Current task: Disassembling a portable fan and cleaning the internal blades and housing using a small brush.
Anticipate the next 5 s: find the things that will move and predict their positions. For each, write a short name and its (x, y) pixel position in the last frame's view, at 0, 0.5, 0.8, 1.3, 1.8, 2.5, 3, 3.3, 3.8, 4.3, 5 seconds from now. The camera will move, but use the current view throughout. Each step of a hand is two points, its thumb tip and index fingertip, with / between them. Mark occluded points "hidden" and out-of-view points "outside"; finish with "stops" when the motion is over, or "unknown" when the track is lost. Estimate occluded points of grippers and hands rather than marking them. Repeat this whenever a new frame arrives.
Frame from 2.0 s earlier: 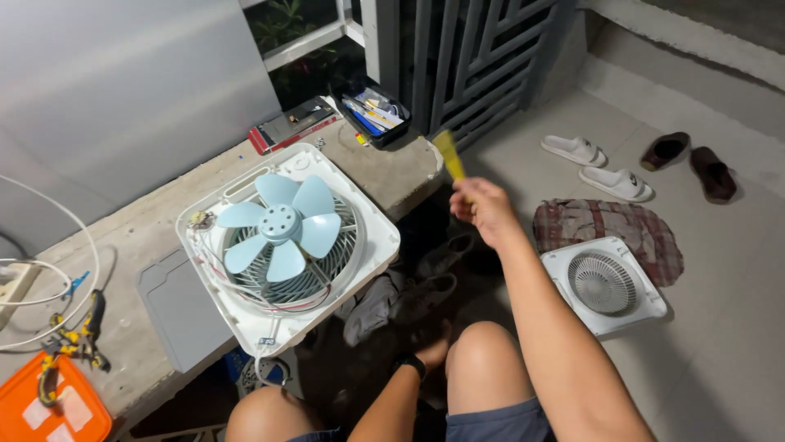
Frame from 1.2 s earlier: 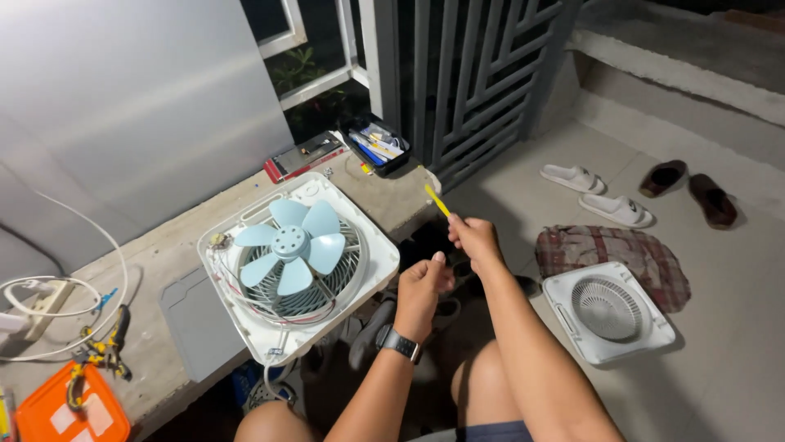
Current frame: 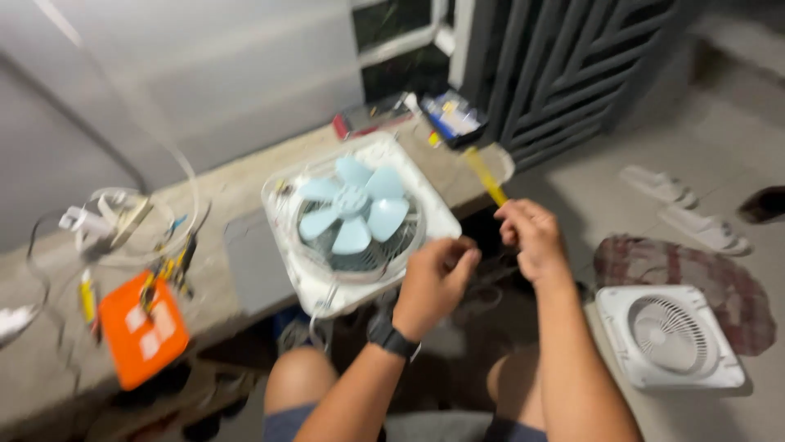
small yellow brush: (488, 182) (425, 209) (428, 214) (500, 188) (484, 200) (442, 188) (429, 182) (432, 180) (434, 182) (456, 170) (435, 183)
left hand: (475, 254)/(474, 247) (406, 209)/(390, 186) (407, 210)/(400, 203) (362, 200)/(368, 189) (323, 200)/(317, 186) (277, 224)/(267, 210) (320, 237)/(314, 230) (345, 248)/(339, 243) (324, 241)/(323, 243) (292, 228)/(284, 217) (283, 234)/(254, 228)
right hand: (506, 208)/(499, 212) (458, 218)/(455, 211) (463, 209)/(458, 213) (511, 200)/(512, 195) (502, 216)/(502, 214) (466, 202)/(464, 196) (453, 192)/(452, 187) (456, 192)/(455, 186) (457, 192)/(455, 186) (479, 188)/(480, 181) (446, 198)/(451, 188)

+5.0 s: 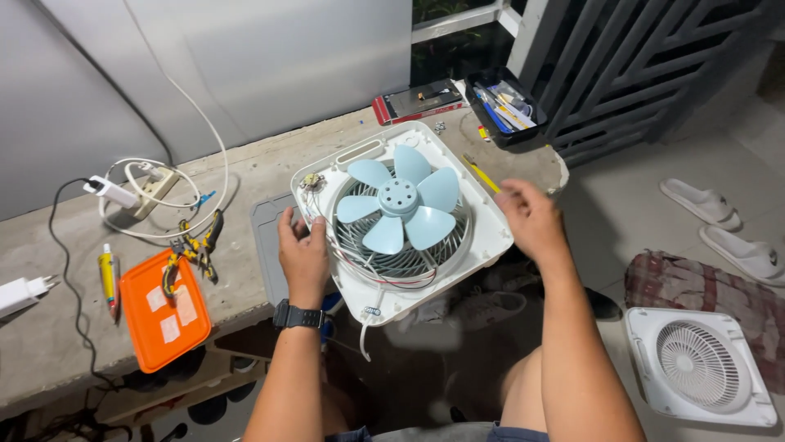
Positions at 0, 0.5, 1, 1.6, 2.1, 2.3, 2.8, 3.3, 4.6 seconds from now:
white box fan body with light blue blades: (401, 221) (411, 198) (416, 188) (424, 188) (425, 207) (410, 212) (394, 212) (401, 194) (404, 187)
left hand: (318, 221)/(287, 210) (289, 211)/(277, 180) (325, 213)/(288, 168) (335, 217)/(302, 175) (333, 217)/(317, 177) (338, 210)/(356, 177) (330, 232)/(364, 198) (380, 236)/(371, 201) (387, 215)/(337, 185)
right hand: (497, 197)/(503, 186) (523, 197)/(513, 172) (533, 187)/(507, 175) (539, 185)/(512, 176) (525, 189)/(505, 187) (501, 188)/(482, 189) (500, 167)/(467, 172) (505, 187)/(492, 175) (516, 174)/(484, 164)

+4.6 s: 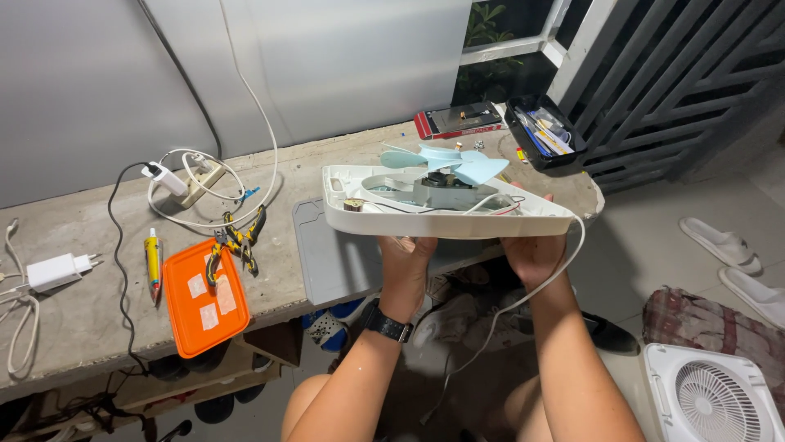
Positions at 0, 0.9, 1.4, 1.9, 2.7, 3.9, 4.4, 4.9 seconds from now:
white box fan body with light blue blades: (442, 199) (443, 204) (440, 203) (438, 204) (442, 206) (392, 224) (394, 225) (402, 224)
left hand: (437, 221)/(382, 191) (448, 232)/(399, 192) (440, 230)/(395, 191) (440, 230)/(393, 193) (447, 241)/(414, 204) (337, 251)/(346, 256) (317, 255)/(335, 272) (252, 254)/(239, 250)
right hand: (551, 196)/(518, 184) (550, 196)/(516, 183) (549, 193)/(513, 184) (547, 194)/(511, 184) (544, 194)/(512, 185) (482, 223)/(481, 216) (476, 220)/(480, 212) (490, 209)/(490, 203)

